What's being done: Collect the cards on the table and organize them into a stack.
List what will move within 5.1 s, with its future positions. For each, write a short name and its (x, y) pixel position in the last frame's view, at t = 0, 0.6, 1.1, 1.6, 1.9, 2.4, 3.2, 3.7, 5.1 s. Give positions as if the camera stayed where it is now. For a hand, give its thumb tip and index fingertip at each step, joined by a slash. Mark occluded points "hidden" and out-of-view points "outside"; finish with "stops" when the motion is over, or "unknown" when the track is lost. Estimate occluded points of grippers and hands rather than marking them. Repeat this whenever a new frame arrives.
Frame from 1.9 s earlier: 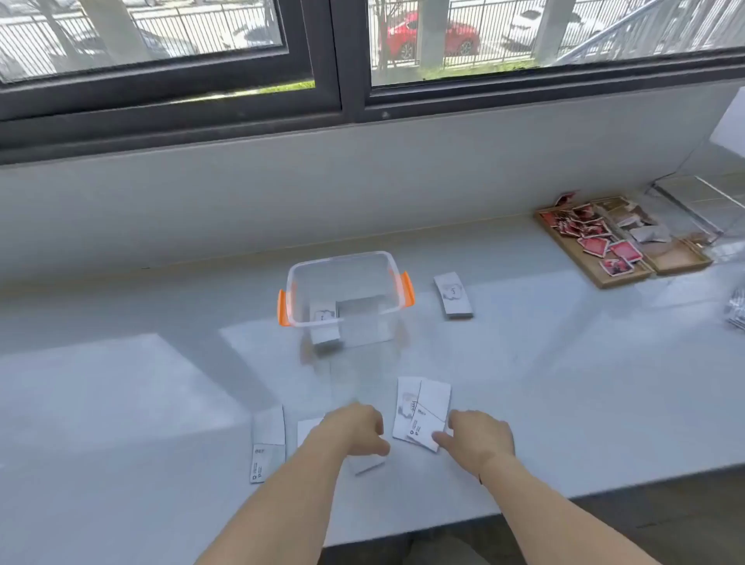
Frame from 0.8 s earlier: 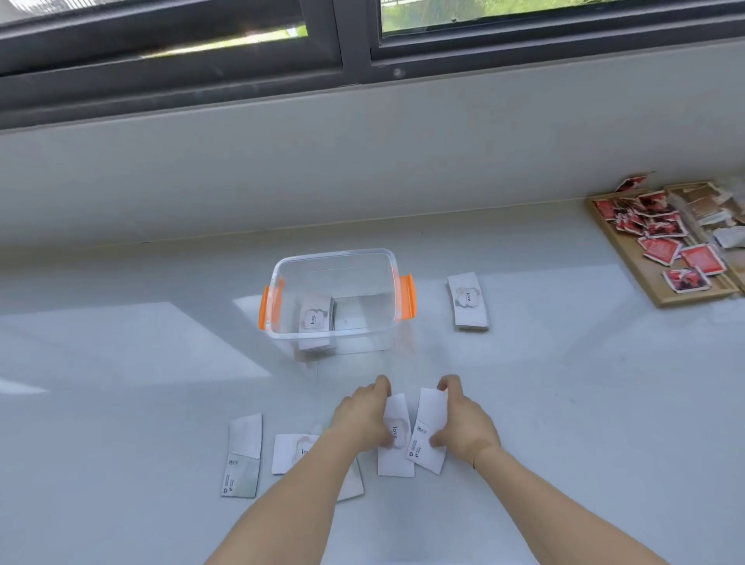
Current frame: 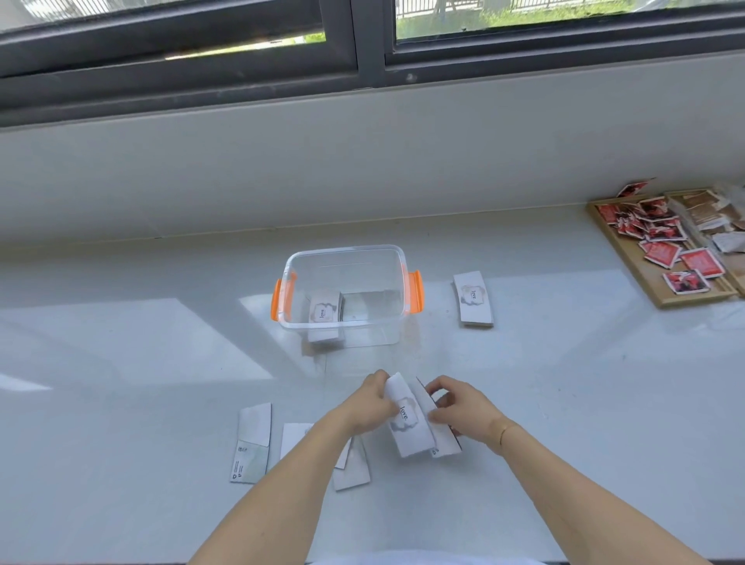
white card with love emblem: (299, 440) (299, 440) (299, 440) (299, 440) (299, 440) (318, 445) (349, 386) hidden hidden
left hand: (397, 404)/(390, 393) (405, 404)/(400, 398) (404, 395)/(400, 412) (405, 397)/(402, 406) (360, 406)/(355, 398) (301, 449)/(299, 421) (325, 394)/(336, 383) (380, 409)/(404, 402) (380, 435)/(396, 397)
right hand: (435, 413)/(424, 400) (438, 411)/(416, 393) (453, 414)/(424, 396) (441, 426)/(429, 414) (434, 420)/(430, 413) (437, 425)/(432, 418) (427, 427)/(422, 406) (421, 424)/(418, 379) (433, 429)/(427, 413)

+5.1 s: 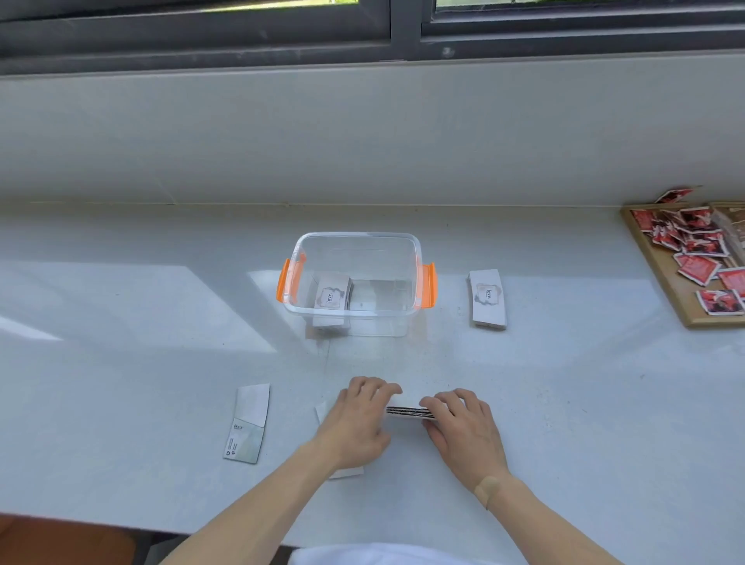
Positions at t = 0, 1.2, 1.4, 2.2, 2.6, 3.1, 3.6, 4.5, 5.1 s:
left hand: (377, 429)/(397, 392) (374, 407)/(401, 393) (382, 424)/(415, 403) (396, 423)/(406, 410) (371, 419)/(377, 401) (241, 442)/(276, 390) (243, 436)/(257, 396) (392, 427)/(418, 399) (407, 409)/(412, 393)
right hand: (432, 429)/(428, 413) (425, 430)/(428, 383) (428, 430)/(429, 394) (429, 433)/(431, 424) (421, 429)/(431, 417) (423, 427)/(429, 412) (421, 430)/(427, 415) (419, 430)/(422, 391) (426, 416)/(430, 403)

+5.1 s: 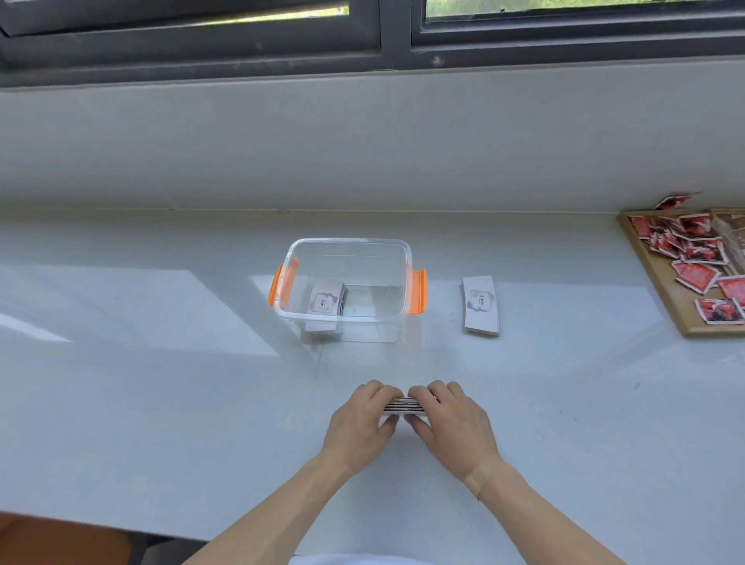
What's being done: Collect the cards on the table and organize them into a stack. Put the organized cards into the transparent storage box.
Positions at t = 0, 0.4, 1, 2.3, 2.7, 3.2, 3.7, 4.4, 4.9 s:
stack of white cards: (404, 407) (409, 421) (400, 456) (482, 375) (482, 303) (478, 298) (479, 303) (461, 410) (352, 450)
left hand: (394, 415)/(400, 399) (392, 426)/(399, 412) (373, 450)/(384, 431) (469, 380)/(466, 373) (470, 306)/(468, 303) (469, 298)/(463, 299) (468, 310)/(471, 307) (434, 419)/(420, 416) (334, 459)/(349, 429)
right hand: (413, 423)/(418, 409) (413, 438)/(420, 420) (404, 458)/(408, 443) (495, 375)/(498, 362) (494, 301)/(499, 295) (490, 296)/(505, 287) (487, 310)/(509, 296) (465, 430)/(462, 393) (373, 457)/(354, 425)

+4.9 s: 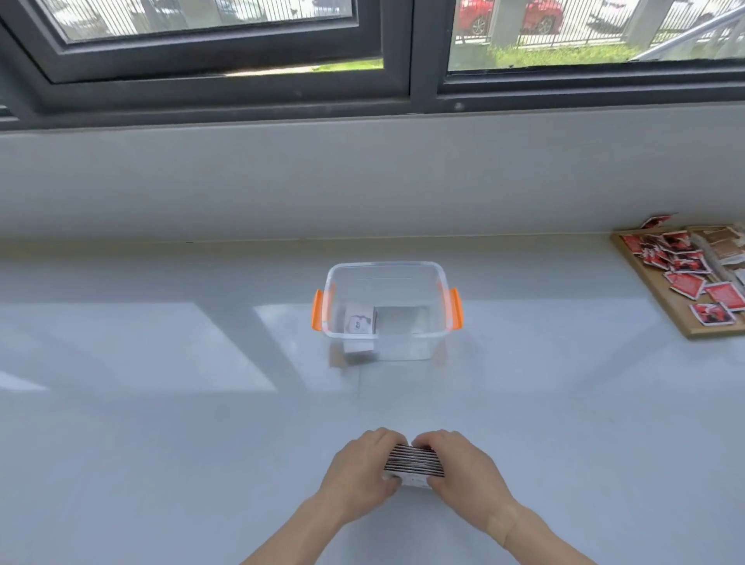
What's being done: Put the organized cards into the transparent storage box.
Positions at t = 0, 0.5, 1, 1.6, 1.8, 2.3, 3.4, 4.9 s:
stack of white cards: (413, 464) (375, 423) (366, 425) (374, 421) (373, 423) (380, 423) (398, 424) (376, 438)
left hand: (396, 474)/(406, 443) (361, 432)/(366, 410) (372, 440)/(368, 397) (358, 387)/(376, 383) (323, 377)/(340, 373) (379, 439)/(387, 403) (375, 439)/(380, 413) (357, 451)/(362, 428)
right hand: (436, 469)/(413, 438) (396, 444)/(377, 414) (386, 455)/(385, 427) (388, 451)/(385, 423) (389, 451)/(386, 422) (386, 453)/(388, 423) (414, 454)/(437, 400) (392, 456)/(386, 430)

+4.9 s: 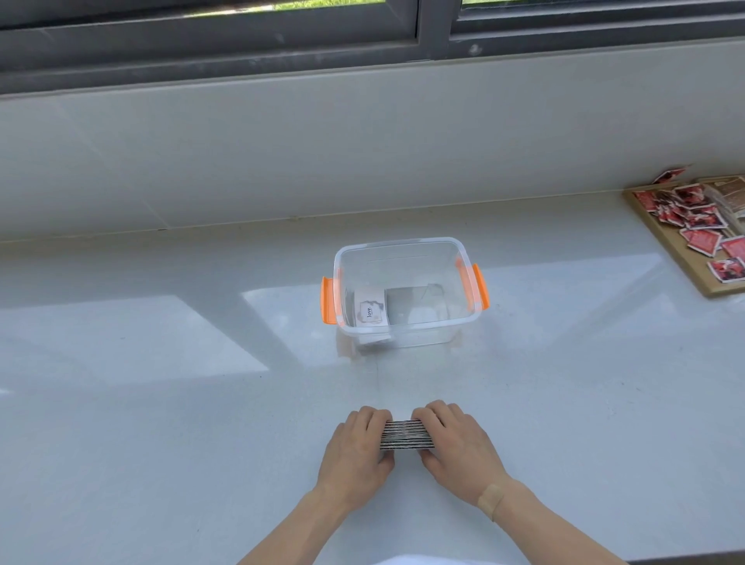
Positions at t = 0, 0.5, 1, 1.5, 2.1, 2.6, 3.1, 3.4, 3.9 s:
stack of white cards: (406, 435) (408, 442) (413, 408) (427, 414) (415, 405) (415, 434) (392, 287) (408, 282) (426, 300)
left hand: (387, 450)/(390, 425) (385, 456)/(388, 431) (397, 421)/(400, 385) (425, 446)/(417, 382) (406, 432)/(384, 371) (403, 427)/(399, 408) (384, 278)/(373, 278) (402, 268)/(391, 276) (426, 291)/(416, 303)
right hand: (426, 452)/(416, 425) (422, 466)/(417, 429) (416, 428)/(417, 401) (413, 431)/(415, 404) (408, 429)/(417, 406) (412, 437)/(403, 404) (441, 281)/(453, 239) (434, 279)/(442, 239) (428, 282)/(443, 237)

